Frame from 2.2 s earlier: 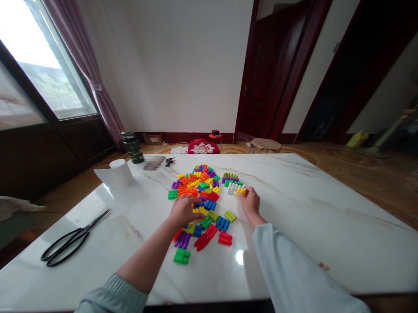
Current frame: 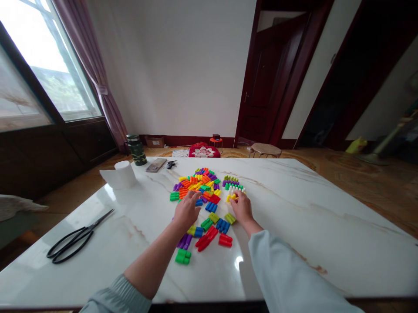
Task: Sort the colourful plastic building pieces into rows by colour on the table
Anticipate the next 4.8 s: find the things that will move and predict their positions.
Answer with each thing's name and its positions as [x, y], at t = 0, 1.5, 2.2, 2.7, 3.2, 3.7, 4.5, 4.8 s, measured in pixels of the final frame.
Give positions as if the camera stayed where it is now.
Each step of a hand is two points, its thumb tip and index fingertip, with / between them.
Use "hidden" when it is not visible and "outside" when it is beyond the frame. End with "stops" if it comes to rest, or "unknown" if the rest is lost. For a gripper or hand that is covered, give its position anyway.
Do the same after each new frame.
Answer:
orange building piece: [170, 233] [170, 233] [170, 233] [170, 233] [170, 233] [170, 233] [160, 239] [169, 223]
purple building piece: [185, 242] [185, 242] [185, 242] [185, 242] [185, 242] [185, 242] [182, 241] [184, 215]
left hand: [198, 208]/[202, 195] [210, 222]/[212, 209] [210, 224]/[211, 210] [210, 179]/[208, 170] [213, 175]/[209, 173] [208, 188]/[208, 180] [196, 262]/[187, 229] [202, 242]/[193, 215]
right hand: [232, 200]/[232, 194] [232, 202]/[230, 208] [232, 212]/[230, 216] [239, 222]/[239, 226] [241, 221]/[241, 225] stops

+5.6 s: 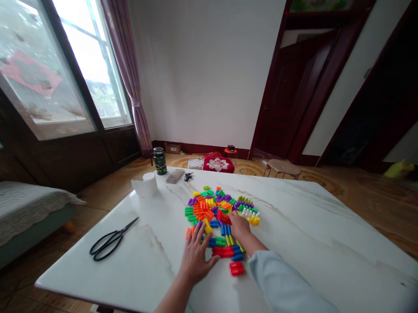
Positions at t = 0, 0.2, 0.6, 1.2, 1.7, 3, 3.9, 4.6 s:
red building piece: [225, 218] [223, 217] [225, 219] [239, 231] [253, 236] [248, 228] stops
right hand: [233, 220]/[227, 217] [231, 221]/[225, 216] [231, 220]/[226, 216] [240, 229]/[240, 228] [256, 239]/[251, 231] [253, 229]/[250, 223] [249, 213]/[249, 214] [248, 210]/[248, 212]

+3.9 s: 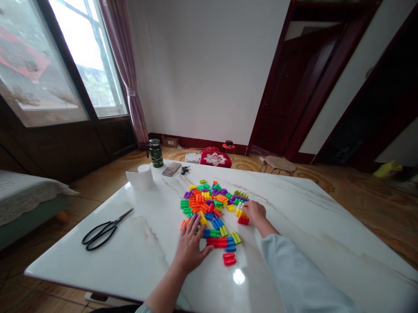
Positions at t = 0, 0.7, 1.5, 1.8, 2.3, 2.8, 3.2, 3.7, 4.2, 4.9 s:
red building piece: [212, 243] [212, 243] [212, 243] [212, 243] [212, 243] [212, 243] [209, 241] [257, 228] [254, 219] [250, 218]
left hand: [209, 245]/[208, 225] [210, 245]/[207, 225] [211, 245]/[207, 225] [211, 245]/[207, 225] [210, 245]/[207, 225] [207, 239]/[208, 225] stops
right hand: [244, 207]/[244, 208] [243, 204]/[243, 206] [246, 217]/[243, 213] [232, 229]/[228, 228] [220, 223]/[215, 216] [213, 243]/[209, 243] [211, 239]/[207, 239] [257, 228]/[255, 225] [253, 222]/[254, 218] [250, 237]/[248, 235]

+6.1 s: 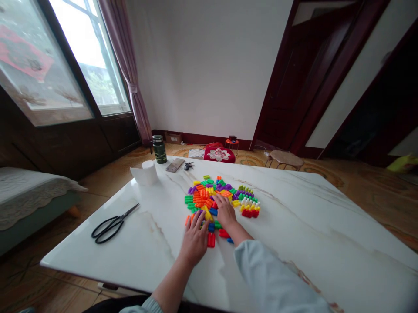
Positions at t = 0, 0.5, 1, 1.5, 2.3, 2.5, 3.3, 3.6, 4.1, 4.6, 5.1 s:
red building piece: hidden hidden hidden [230, 205] [240, 214] [252, 224] [247, 217] stops
red building piece: [211, 240] [211, 240] [211, 240] [211, 240] [211, 240] [211, 240] [211, 240] [211, 240] [211, 240] [213, 244] [219, 255]
right hand: [220, 208]/[212, 196] [226, 213]/[223, 213] [233, 210]/[229, 205] [231, 207]/[230, 208] [237, 215]/[238, 208] [249, 224]/[251, 221] [249, 218]/[250, 216] [251, 217]/[252, 216] [246, 226]/[243, 225] [218, 250]/[209, 241] [220, 260]/[215, 255]

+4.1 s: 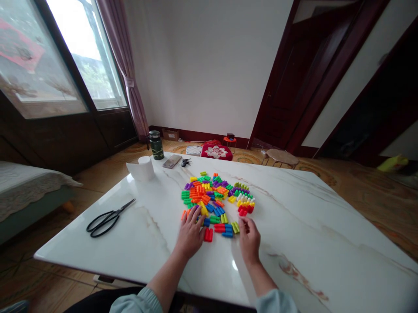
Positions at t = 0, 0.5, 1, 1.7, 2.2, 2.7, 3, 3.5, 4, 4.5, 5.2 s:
red building piece: [208, 235] [208, 238] [214, 248] [255, 215] [249, 214] stops
red building piece: [219, 228] [219, 228] [219, 228] [219, 228] [219, 228] [217, 228] [218, 229] [224, 223] [262, 218] [257, 214] [256, 215]
left hand: [203, 227]/[206, 216] [202, 225]/[206, 216] [202, 226]/[207, 216] [202, 226]/[206, 216] [202, 226]/[207, 216] [203, 226]/[206, 216] [202, 226]/[206, 216] [208, 230]/[207, 216] stops
right hand: [241, 221]/[239, 220] [213, 243]/[205, 235] [215, 253]/[210, 248] [256, 215]/[254, 211] [246, 217]/[243, 212] [218, 231]/[214, 227] [218, 231]/[216, 228] [223, 219]/[225, 218] [261, 217]/[261, 214] [260, 217]/[257, 212] [256, 217]/[256, 212]

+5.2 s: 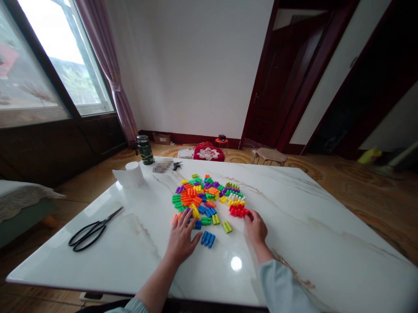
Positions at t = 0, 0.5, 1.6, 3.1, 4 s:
blue building piece: [208, 239] [208, 239] [208, 239] [208, 238] [239, 214]
right hand: [247, 216]/[247, 211] [247, 216]/[247, 211] [247, 216]/[247, 212] [212, 240]/[209, 230] [241, 219]/[237, 213]

